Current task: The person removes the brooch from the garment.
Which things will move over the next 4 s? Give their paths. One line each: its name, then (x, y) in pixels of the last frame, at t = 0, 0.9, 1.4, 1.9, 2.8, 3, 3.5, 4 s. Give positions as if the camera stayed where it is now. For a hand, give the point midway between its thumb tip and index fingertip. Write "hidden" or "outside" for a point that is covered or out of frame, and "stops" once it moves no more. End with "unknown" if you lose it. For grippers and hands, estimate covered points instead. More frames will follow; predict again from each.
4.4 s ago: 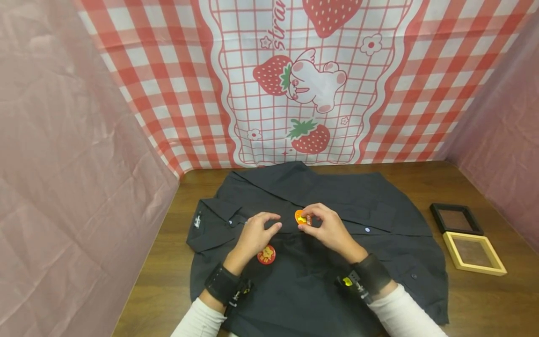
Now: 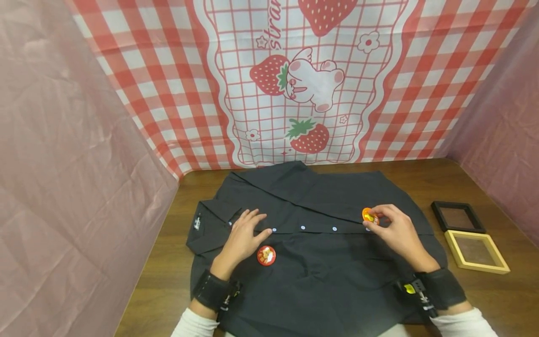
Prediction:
orange round brooch: (370, 216) (382, 218) (389, 219) (398, 218) (409, 223) (412, 223) (417, 223) (423, 218)
right hand: (370, 219) (383, 220) (390, 220) (399, 220) (410, 224) (413, 223) (418, 223) (423, 218)

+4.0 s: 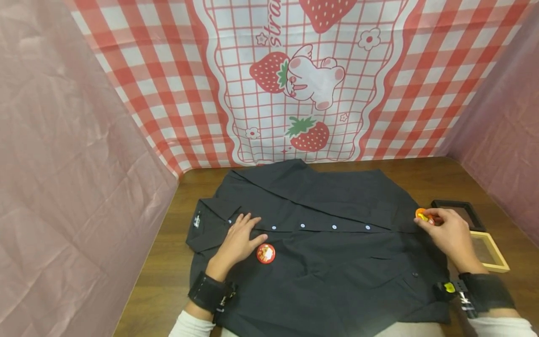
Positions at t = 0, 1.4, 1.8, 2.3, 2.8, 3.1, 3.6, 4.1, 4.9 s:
orange round brooch: (424, 216) (437, 211) (442, 211) (447, 213) (451, 215) stops
left hand: (269, 227) (266, 232) (264, 234) stops
right hand: (423, 216) (436, 211) (441, 211) (444, 212) (450, 215) (454, 214) (458, 217) stops

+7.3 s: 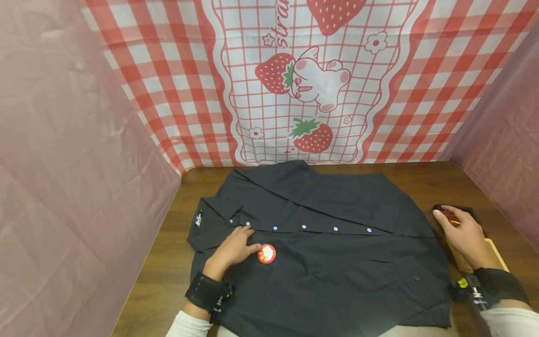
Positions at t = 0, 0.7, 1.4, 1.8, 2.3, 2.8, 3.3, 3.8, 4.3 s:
right hand: (441, 209) (431, 210) (417, 211) (414, 210) (404, 210) (392, 208) (374, 205) (359, 208) (347, 212)

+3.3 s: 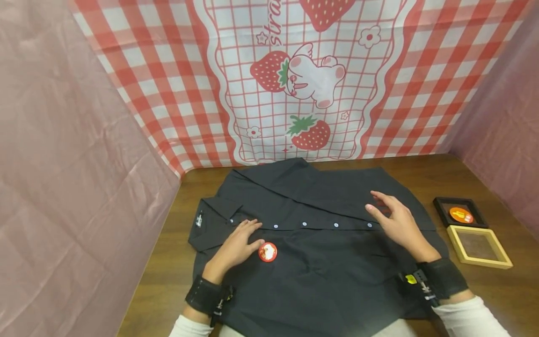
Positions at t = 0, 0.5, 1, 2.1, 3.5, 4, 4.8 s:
right hand: (373, 200) (358, 203) (346, 208) (319, 214) (294, 230) (288, 236) (280, 245)

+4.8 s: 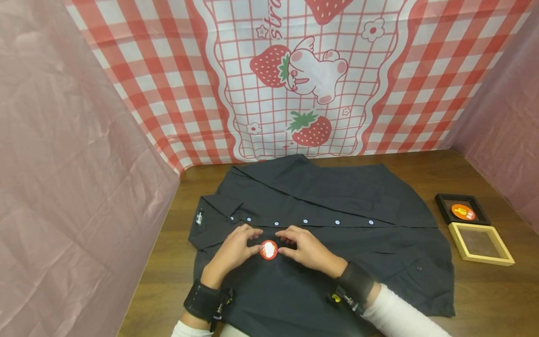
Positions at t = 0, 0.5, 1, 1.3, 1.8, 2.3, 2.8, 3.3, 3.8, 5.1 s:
red round brooch with star: (269, 250) (269, 250) (268, 250) (268, 250) (268, 251) (267, 250) (267, 247) (267, 246) (268, 242) (268, 239)

